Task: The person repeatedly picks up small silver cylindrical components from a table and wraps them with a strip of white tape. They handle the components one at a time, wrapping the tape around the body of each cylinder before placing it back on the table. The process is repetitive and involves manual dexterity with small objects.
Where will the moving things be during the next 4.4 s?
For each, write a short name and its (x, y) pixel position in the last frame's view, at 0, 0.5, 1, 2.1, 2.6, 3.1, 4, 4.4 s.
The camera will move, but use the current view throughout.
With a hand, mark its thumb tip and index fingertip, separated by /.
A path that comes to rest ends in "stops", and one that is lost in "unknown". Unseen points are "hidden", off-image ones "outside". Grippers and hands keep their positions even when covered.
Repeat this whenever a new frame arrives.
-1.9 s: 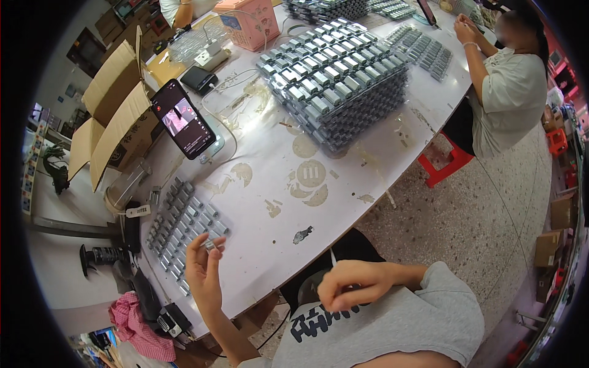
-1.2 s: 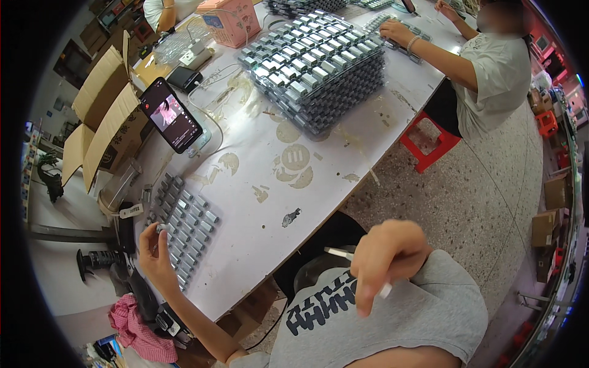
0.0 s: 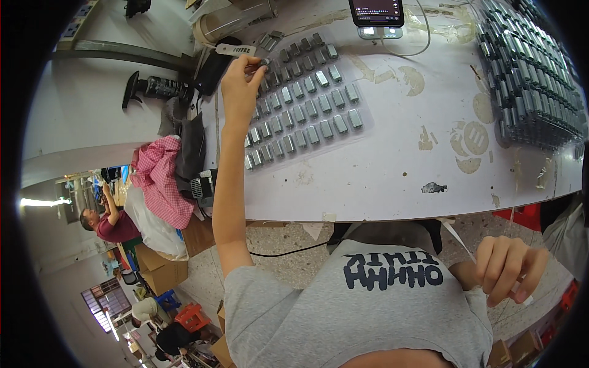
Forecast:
roll of white tape with loose strip: (455, 235) (458, 235) (443, 238) (431, 235) (451, 246) (451, 239) (446, 256) (425, 272)
small silver cylindrical motor: (264, 63) (270, 62) (202, 55) (225, 88) (232, 88) hidden hidden hidden
small silver cylindrical motor: hidden hidden hidden hidden hidden hidden (308, 66) (431, 232)
left hand: (264, 68)/(259, 61) (263, 62)/(264, 57) (206, 66)/(206, 61) (228, 90)/(221, 84) (232, 85)/(231, 79) (283, 48)/(286, 41) (304, 76)/(302, 68) (421, 253)/(434, 199)
right hand: (516, 301)/(516, 298) (511, 296)/(513, 295) (512, 302)/(516, 295) (508, 295)/(512, 288) (507, 297)/(509, 293) (491, 326)/(491, 325) (499, 259)/(490, 259) (437, 264)/(440, 256)

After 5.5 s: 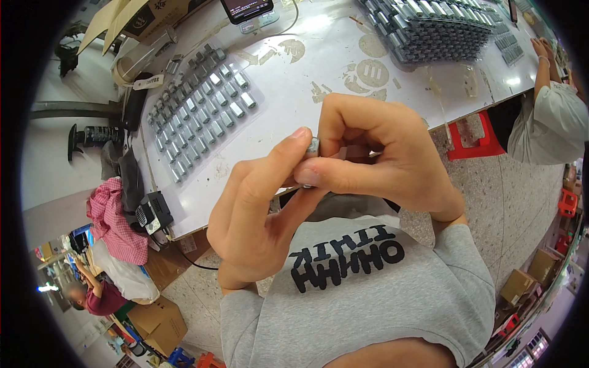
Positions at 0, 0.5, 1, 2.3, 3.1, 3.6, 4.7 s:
roll of white tape with loose strip: hidden (334, 164) (315, 142) (332, 145) (332, 140) (333, 137) hidden
small silver cylindrical motor: (311, 152) (307, 157) (290, 145) (319, 131) (307, 158) (323, 127) (319, 128)
left hand: (319, 179)/(296, 134) (323, 182)/(291, 126) (313, 170)/(257, 119) (327, 148)/(300, 91) (287, 163)/(297, 102) (315, 132)/(300, 87) (334, 140)/(317, 98)
right hand: (310, 170)/(336, 163) (328, 150)/(335, 161) (331, 148)/(343, 151) (345, 151)/(348, 147) (330, 153)/(340, 149) (341, 144)/(334, 138) (332, 132)/(330, 125)

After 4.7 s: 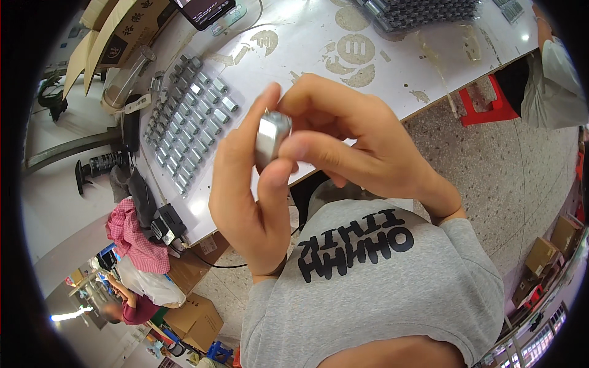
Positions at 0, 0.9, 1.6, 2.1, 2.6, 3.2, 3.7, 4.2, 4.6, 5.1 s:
roll of white tape with loose strip: hidden (394, 172) (383, 152) (356, 157) (331, 162) (327, 149) (328, 148) (311, 160) (312, 157) (314, 153)
small silver cylindrical motor: (271, 139) (304, 156) (320, 152) (328, 138) (315, 124) (194, 20) (170, 62) (157, 91) (163, 89) hidden
left hand: (284, 154)/(270, 103) (261, 164)/(290, 114) (307, 165)/(311, 121) (303, 147)/(323, 132) (322, 143)/(314, 116) (200, 18)/(205, 19) (136, 26)/(137, 29) (158, 94)/(153, 88) (168, 91)/(162, 86) (172, 91)/(169, 85)
right hand: (286, 141)/(288, 131) (338, 184)/(342, 168) (344, 174)/(341, 158) (339, 156)/(342, 144) (339, 144)/(340, 134) (390, 120)/(372, 125) (413, 104)/(389, 115) (346, 145)/(321, 143) (341, 152)/(305, 133) (341, 155)/(307, 138)

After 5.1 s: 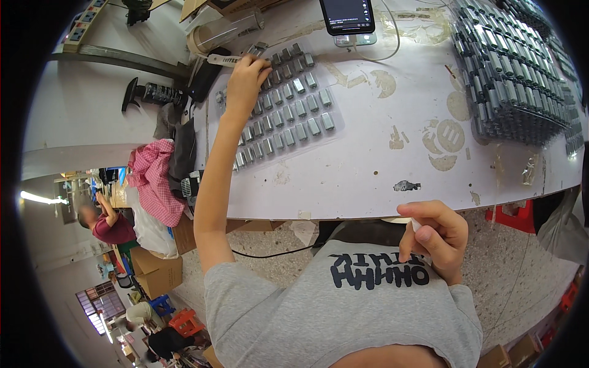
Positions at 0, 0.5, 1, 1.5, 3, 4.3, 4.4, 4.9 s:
roll of white tape with loose strip: (398, 220) (398, 221) (394, 220) (397, 220) (454, 250) (440, 242) (440, 242) (453, 235)
small silver cylindrical motor: hidden hidden hidden hidden (270, 60) (397, 217) (397, 216) (396, 210)
left hand: (268, 70)/(267, 62) (257, 73)/(260, 63) (253, 67)/(247, 60) (260, 74)/(255, 70) (269, 68)/(270, 58) (393, 236)/(392, 194) (394, 235)/(391, 193) (393, 227)/(389, 188)
right hand: (416, 231)/(400, 206) (419, 233)/(403, 208) (416, 230)/(397, 208) (417, 234)/(400, 211) (499, 277)/(499, 266) (404, 246)/(420, 245) (405, 241)/(419, 242) (400, 233)/(423, 233)

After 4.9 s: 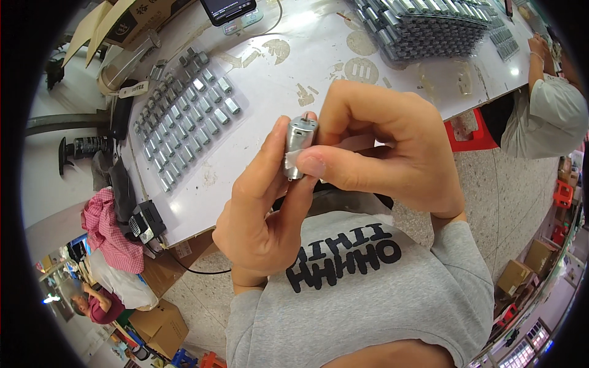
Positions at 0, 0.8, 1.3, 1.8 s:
roll of white tape with loose strip: (379, 144) (333, 177) (336, 168) (344, 169)
small silver cylindrical motor: (299, 147) (278, 133) (278, 126) (312, 130)
left hand: (310, 171)/(275, 124) (274, 154)/(273, 133) (260, 151)/(290, 138) (325, 153)/(301, 131)
right hand: (306, 166)/(340, 158) (311, 149)/(316, 150) (291, 146)/(306, 133) (306, 151)/(314, 116)

